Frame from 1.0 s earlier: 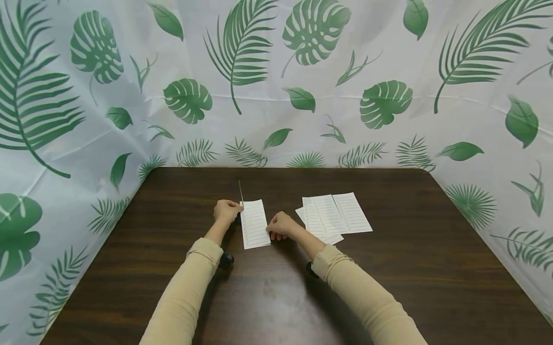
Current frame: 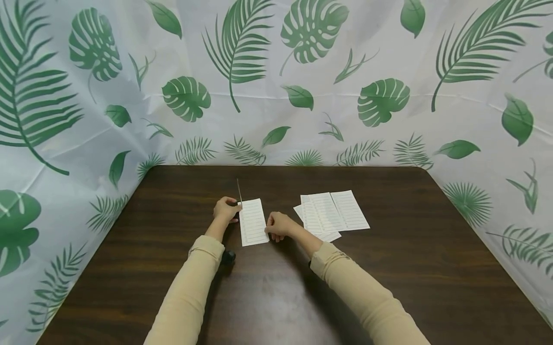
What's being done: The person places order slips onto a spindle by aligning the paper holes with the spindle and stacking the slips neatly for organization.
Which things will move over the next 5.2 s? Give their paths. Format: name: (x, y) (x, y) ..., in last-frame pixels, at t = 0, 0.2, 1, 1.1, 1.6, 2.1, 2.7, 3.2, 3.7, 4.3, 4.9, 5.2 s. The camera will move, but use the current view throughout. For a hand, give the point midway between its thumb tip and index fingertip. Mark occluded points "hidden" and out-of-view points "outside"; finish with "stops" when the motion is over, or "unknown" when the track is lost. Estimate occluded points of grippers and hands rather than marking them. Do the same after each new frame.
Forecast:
white lined order slip: (316, 214) (316, 214) (316, 214) (316, 214) (316, 214) (316, 214) (314, 214) (314, 214) (313, 213) (307, 206) stops
right hand: (277, 229) (277, 230) (278, 224) (278, 226) (288, 226) (308, 218) (316, 214) (316, 215) (316, 215) (312, 207) (314, 199) (317, 195)

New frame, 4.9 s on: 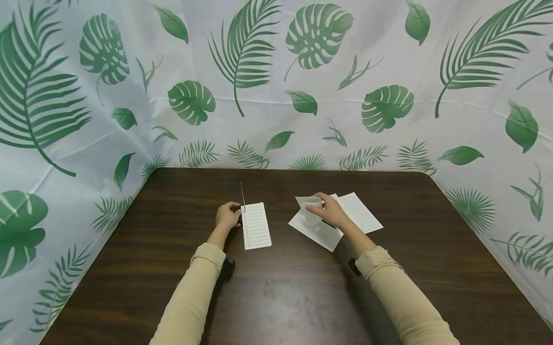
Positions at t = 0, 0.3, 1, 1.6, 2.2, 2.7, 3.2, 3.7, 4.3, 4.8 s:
white lined order slip: (311, 210) (312, 209) (311, 220) (311, 219) (312, 220) (312, 215) (309, 213) (302, 213) (292, 218) (287, 221)
left hand: (250, 207) (250, 207) (250, 207) (250, 207) (251, 206) (252, 206) (247, 205) (247, 207) (257, 214) (279, 213)
right hand: (317, 203) (320, 199) (324, 210) (320, 203) (325, 207) (326, 203) (325, 203) (319, 203) (308, 206) (303, 211)

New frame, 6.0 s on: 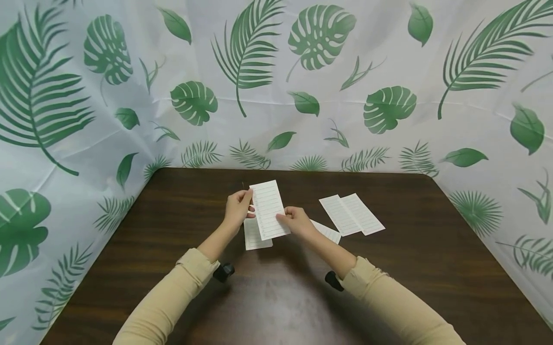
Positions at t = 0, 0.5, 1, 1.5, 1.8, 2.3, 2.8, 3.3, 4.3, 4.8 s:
white lined order slip: (270, 210) (258, 199) (256, 196) (256, 194) (255, 196) (255, 195) (255, 196) (257, 209) (257, 223) (258, 225)
left hand: (264, 193) (255, 185) (254, 180) (252, 179) (252, 180) (252, 180) (251, 181) (253, 194) (254, 208) (252, 210)
right hand: (286, 217) (275, 207) (273, 203) (271, 202) (271, 203) (270, 203) (272, 205) (274, 217) (279, 236) (280, 237)

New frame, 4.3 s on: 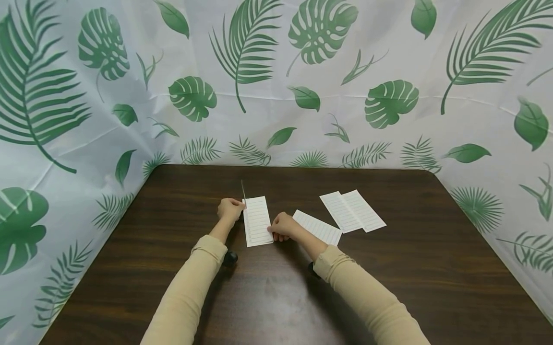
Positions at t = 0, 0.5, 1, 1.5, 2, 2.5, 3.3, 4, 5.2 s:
white lined order slip: (257, 220) (257, 223) (256, 224) (256, 228) stops
right hand: (279, 233) (280, 235) (283, 236) (283, 230) (285, 224) (302, 221) (321, 227) (320, 228) unknown

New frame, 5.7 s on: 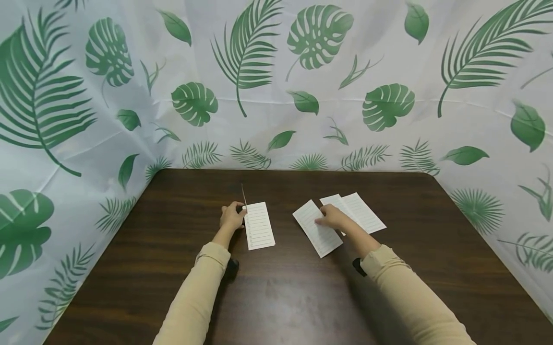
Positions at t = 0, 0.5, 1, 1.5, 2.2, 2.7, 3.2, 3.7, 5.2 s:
white lined order slip: (317, 228) (315, 226) (310, 222) (307, 224) (294, 223) (290, 225) (287, 218) (279, 212) (260, 194)
left hand: (254, 206) (252, 205) (247, 204) (249, 213) (280, 212) (288, 216) (283, 211) (274, 206) (252, 176)
right hand: (324, 218) (322, 217) (319, 214) (314, 217) (304, 215) (300, 215) (300, 222) (298, 226) (280, 209)

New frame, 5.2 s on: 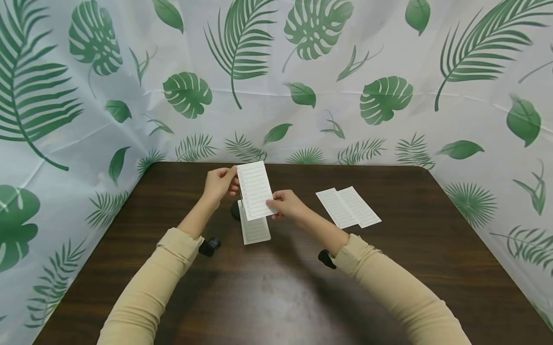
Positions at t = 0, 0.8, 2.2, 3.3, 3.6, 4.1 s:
white lined order slip: (257, 191) (249, 186) (249, 191) (250, 199) (250, 203) (252, 213)
left hand: (248, 171) (247, 172) (246, 174) (246, 181) (247, 187) (249, 195)
right hand: (276, 204) (269, 201) (268, 204) (270, 213) (269, 217) (272, 224)

